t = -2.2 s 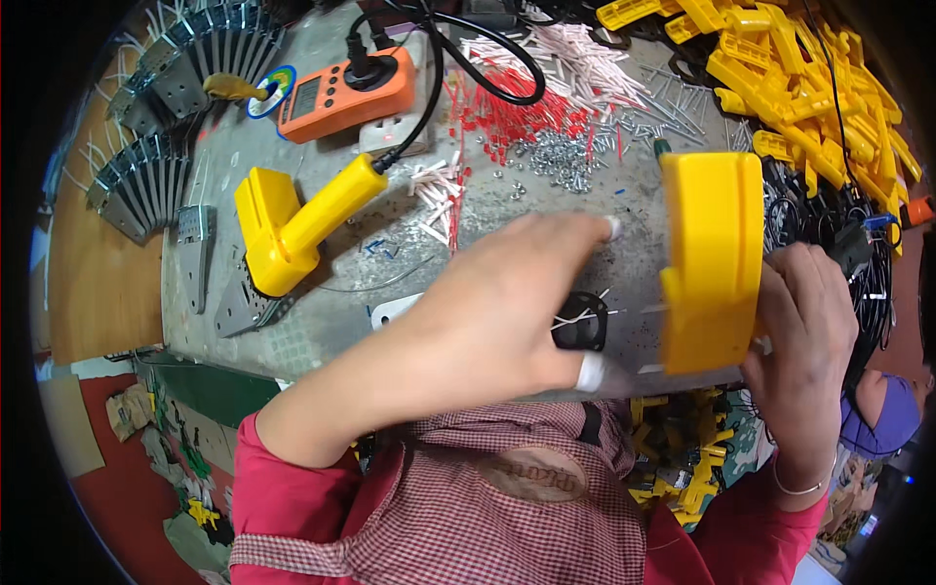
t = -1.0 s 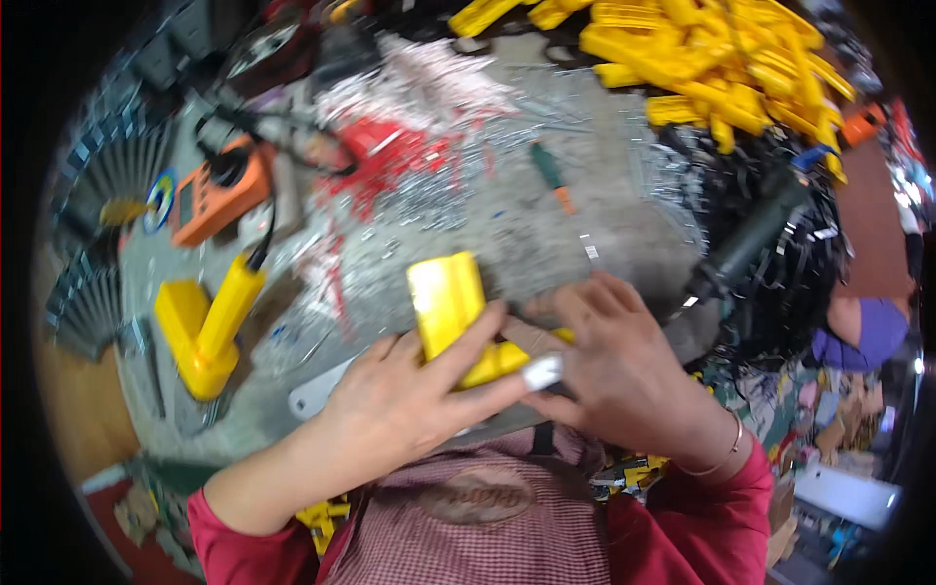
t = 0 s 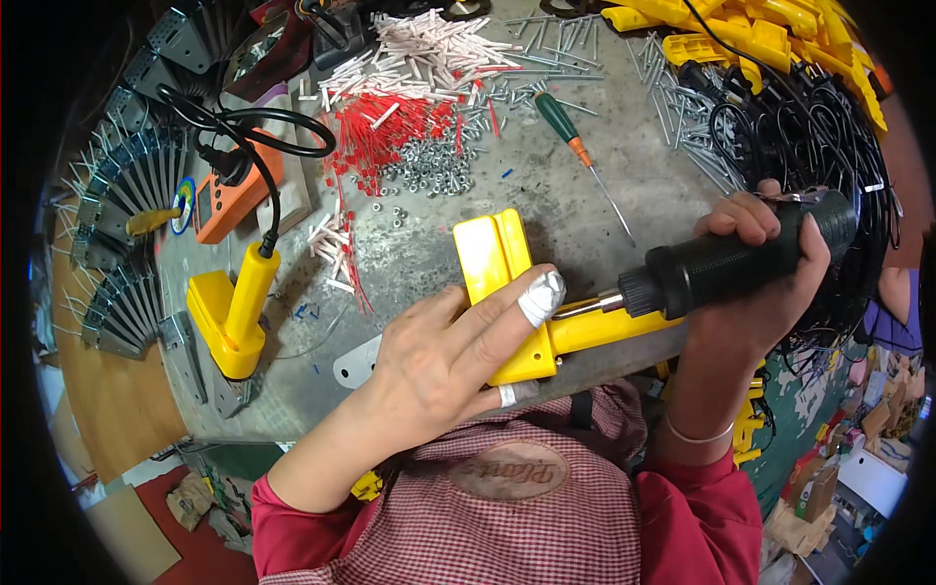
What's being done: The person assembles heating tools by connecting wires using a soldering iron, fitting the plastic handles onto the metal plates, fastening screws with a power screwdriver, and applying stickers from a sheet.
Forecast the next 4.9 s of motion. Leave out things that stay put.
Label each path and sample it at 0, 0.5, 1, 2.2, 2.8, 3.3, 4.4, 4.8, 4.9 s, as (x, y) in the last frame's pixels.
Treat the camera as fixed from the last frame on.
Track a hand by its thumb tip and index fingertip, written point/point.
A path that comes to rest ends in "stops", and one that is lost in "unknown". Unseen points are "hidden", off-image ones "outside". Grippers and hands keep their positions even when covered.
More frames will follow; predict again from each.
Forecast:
perforated metal heating plate: (369, 358) (366, 361) (418, 361) (413, 361) (423, 361) (418, 364) (405, 353) stops
yellow T-shaped handle half: (529, 310) (530, 310) (524, 311) (524, 311) (510, 315) (522, 312) stops
dark green power screwdriver: (724, 266) (716, 259) (708, 258) (705, 261) (726, 273) (714, 324) (718, 315) stops
left hand: (518, 383)/(545, 286) (516, 384)/(536, 276) (387, 223)/(383, 217) (443, 355)/(439, 329) (456, 368)/(439, 316) (485, 392)/(442, 309) (460, 392)/(438, 387) (464, 388)/(447, 376) (463, 387)/(450, 371)
right hand: (817, 223)/(773, 184) (806, 232)/(762, 188) (797, 223)/(759, 173) (796, 212)/(756, 189) (822, 239)/(781, 188) (816, 301)/(783, 253) (807, 299)/(778, 250) (809, 300)/(780, 258) (809, 298)/(780, 259)

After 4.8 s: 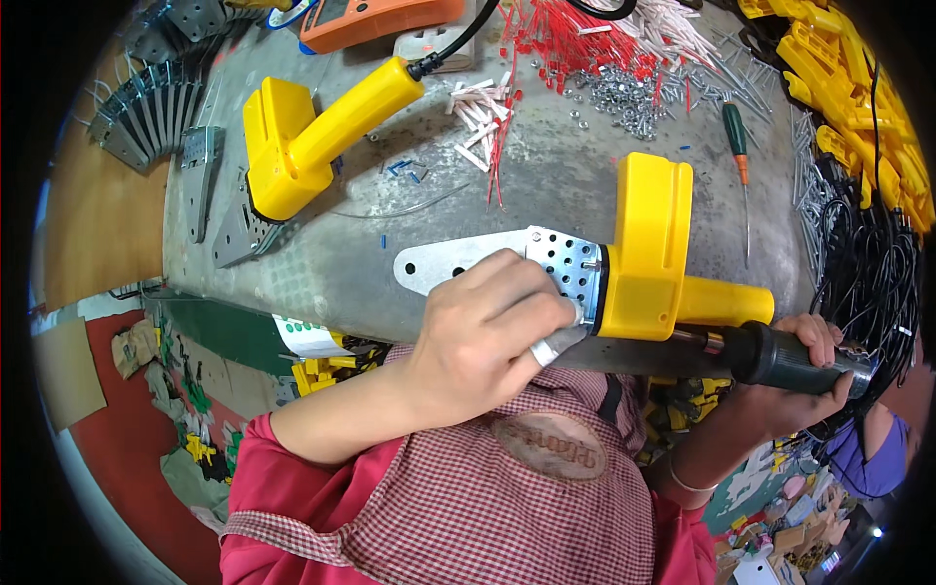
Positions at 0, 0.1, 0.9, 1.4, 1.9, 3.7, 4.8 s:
perforated metal heating plate: (512, 263) (511, 261) (547, 271) (505, 286) stops
yellow T-shaped handle half: (661, 272) (661, 272) (671, 266) (635, 338) stops
dark green power screwdriver: (787, 360) (789, 360) (858, 339) (858, 285) stops
assembled yellow heating tool with cord: (288, 168) (288, 168) (288, 168) (288, 168) (288, 168) (327, 364) hidden
sheet of green round stickers: (307, 336) (307, 336) (307, 336) (307, 336) (308, 331) (351, 308) (348, 312)
left hand: (562, 330)/(559, 311) (563, 329)/(566, 306) (567, 348)/(589, 271) (407, 315)/(363, 253) (324, 335)/(323, 323) (365, 376)/(347, 342) (314, 306)/(319, 280)
right hand: (849, 380)/(840, 338) (849, 378)/(840, 339) (872, 358)/(865, 310) (782, 259)/(781, 263) (314, 332)/(314, 322) (323, 220)/(263, 200) (370, 342)/(382, 297)

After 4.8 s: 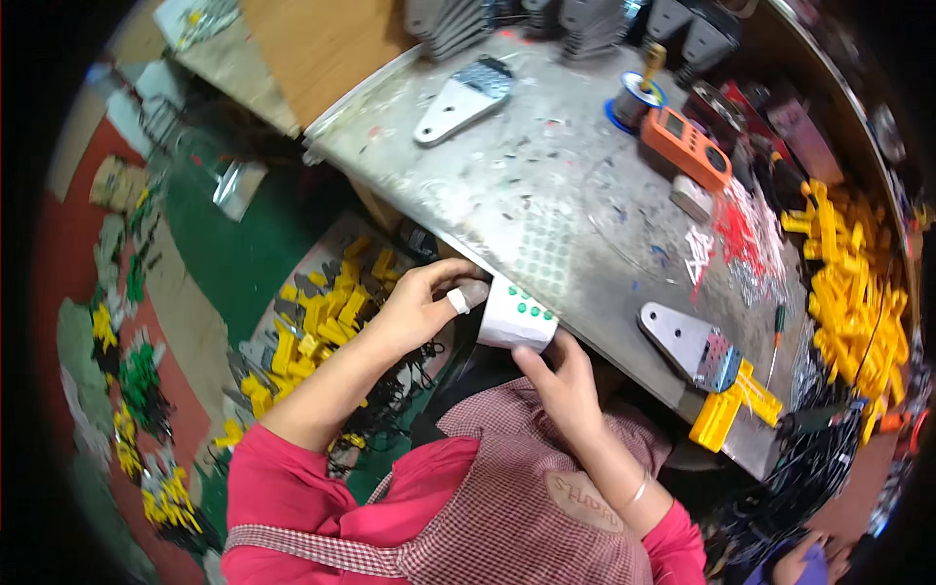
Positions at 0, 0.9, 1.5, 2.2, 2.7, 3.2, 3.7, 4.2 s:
perforated metal heating plate: (692, 347) (692, 347) (692, 347) (692, 347) (703, 360) (636, 289) (703, 306) (734, 299)
yellow T-shaped handle half: (736, 399) (736, 399) (736, 399) (736, 399) (743, 391) (680, 336) (734, 353) (747, 357)
sheet of green round stickers: (518, 316) (480, 318) (491, 290) (493, 313) (597, 309) stops
black power cord: hidden hidden hidden hidden hidden hidden (865, 454) (867, 496)
left hand: (482, 292)/(477, 273) (376, 300)/(371, 286) (393, 279)/(384, 272) (470, 335)/(468, 338) (649, 381)/(713, 324) (607, 319)/(657, 259) (667, 328)/(735, 301) (711, 356)/(748, 356)
right hand: (516, 353)/(531, 322) (586, 364)/(602, 328) (625, 339)/(631, 313) (577, 386)/(581, 360) (754, 423)/(766, 415) (849, 457)/(849, 465) (865, 467)/(862, 473) unknown

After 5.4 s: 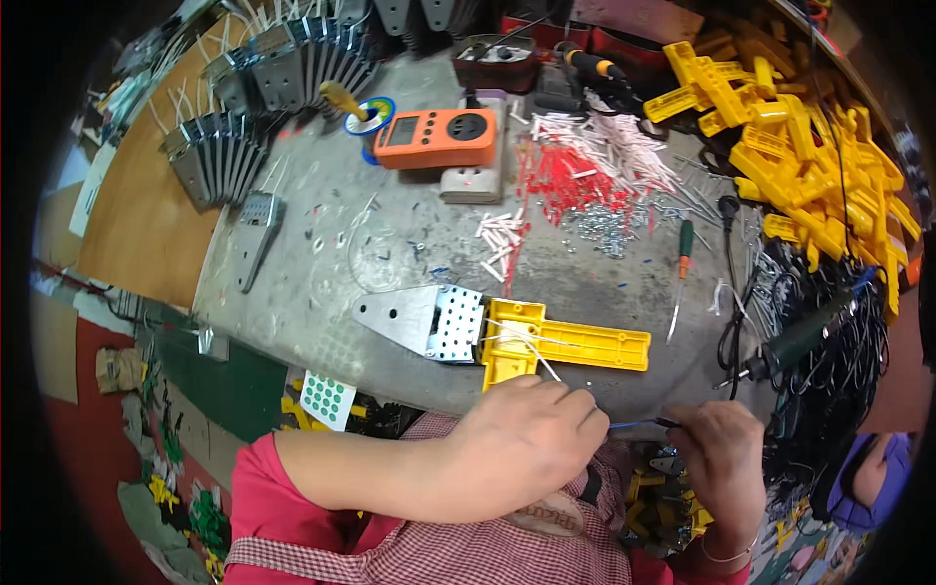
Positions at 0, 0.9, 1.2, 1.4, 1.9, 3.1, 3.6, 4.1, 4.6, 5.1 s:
black power cord: (725, 383) (691, 354) (691, 358) (690, 359) (692, 363) (686, 362) (704, 351) stops
small white insulating sleeve: hidden hidden hidden hidden (547, 320) hidden (646, 350) (638, 347) (648, 356) (641, 355)
small white insulating sleeve: hidden hidden hidden hidden hidden hidden hidden (544, 294) (542, 304) (542, 322)
left hand: (573, 448)/(583, 426) (484, 250)/(508, 220) (539, 302)/(542, 247) (549, 331)/(542, 263) (541, 328)/(529, 227) (539, 400)/(575, 367) (471, 263)/(508, 235) (524, 297)/(543, 239) (546, 315)/(539, 241) (544, 336)/(554, 272)
right hand: (669, 442)/(674, 412) (617, 331)/(605, 337) (594, 338)/(591, 342) (582, 348)/(585, 352) (589, 356)/(587, 348) (588, 398)/(596, 397) (601, 361)/(612, 362) (604, 349)/(610, 352) (604, 356)/(608, 354) (601, 352)/(610, 361)

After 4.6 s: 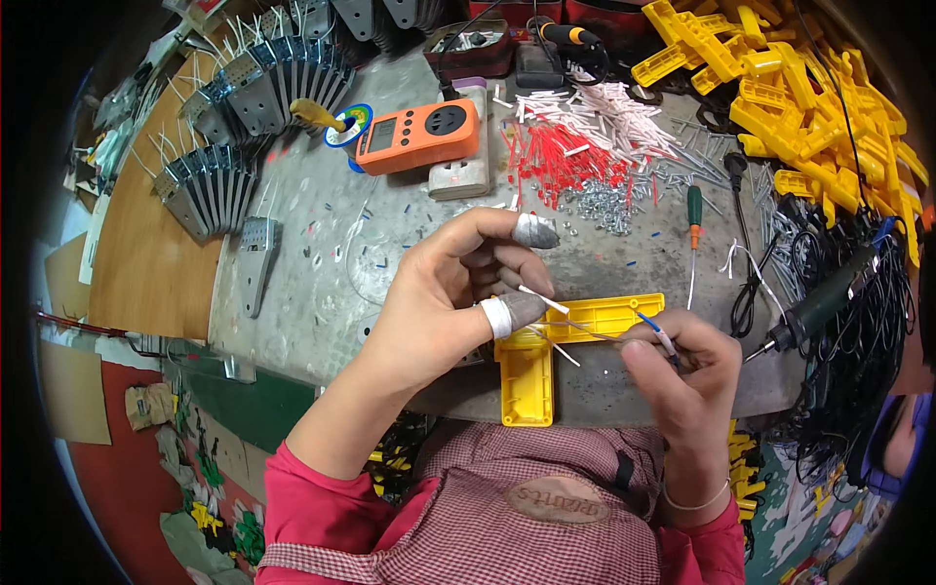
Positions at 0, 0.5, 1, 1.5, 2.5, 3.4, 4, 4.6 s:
black power cord: (736, 336) (731, 336) (728, 338) (722, 342) (725, 334) (725, 321) (690, 310) (711, 322)
small white insulating sleeve: (665, 342) (658, 342) (654, 343) (628, 349) hidden hidden hidden hidden
small white insulating sleeve: (544, 298) (547, 318) (565, 329) (572, 346) hidden hidden hidden hidden
red indicator light with red leads: hidden hidden hidden hidden hidden (640, 304) (602, 312) (527, 334)
left hand: (548, 311)/(534, 230) (551, 332)/(554, 262) (578, 343)/(543, 275) (575, 354)/(563, 274) (535, 209)/(561, 177) (572, 310)/(568, 251) (545, 346)/(559, 288) (507, 340)/(545, 269)
right hand: (618, 347)/(623, 344) (614, 342)/(625, 351) (617, 339)/(626, 356) (605, 357)/(608, 363) (671, 357)/(664, 360) (604, 307)/(607, 292) (581, 334)/(594, 320) (598, 368)/(602, 343)

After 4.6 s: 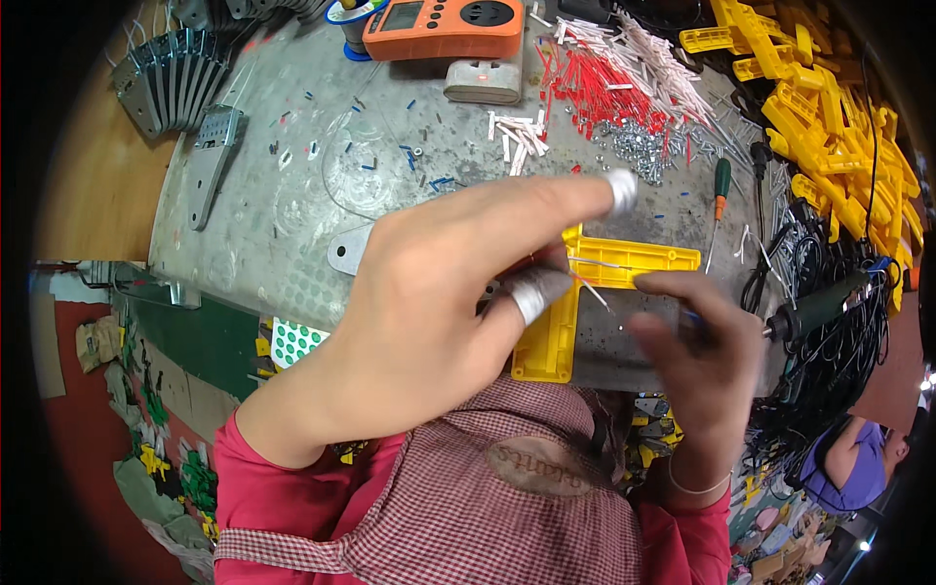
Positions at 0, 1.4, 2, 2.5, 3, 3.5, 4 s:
black power cord: (749, 300) (750, 313) (746, 314) (738, 309) (731, 323) (730, 328) (688, 359)
red indicator light with red leads: (573, 278) (550, 286) (567, 292) (562, 323) (555, 318) (547, 327) (569, 253)
left hand: (538, 281)/(616, 201) (571, 292)/(600, 161) (575, 292)/(617, 163) (550, 306)/(654, 204) (554, 313)/(620, 165) (560, 324)/(615, 182) (559, 273)/(575, 138)
right hand: (623, 327)/(632, 299) (635, 288)/(628, 274) (621, 301)/(619, 289) (616, 316)/(621, 307) (604, 331)/(621, 317) (601, 335)/(619, 328) (627, 313)/(641, 277)

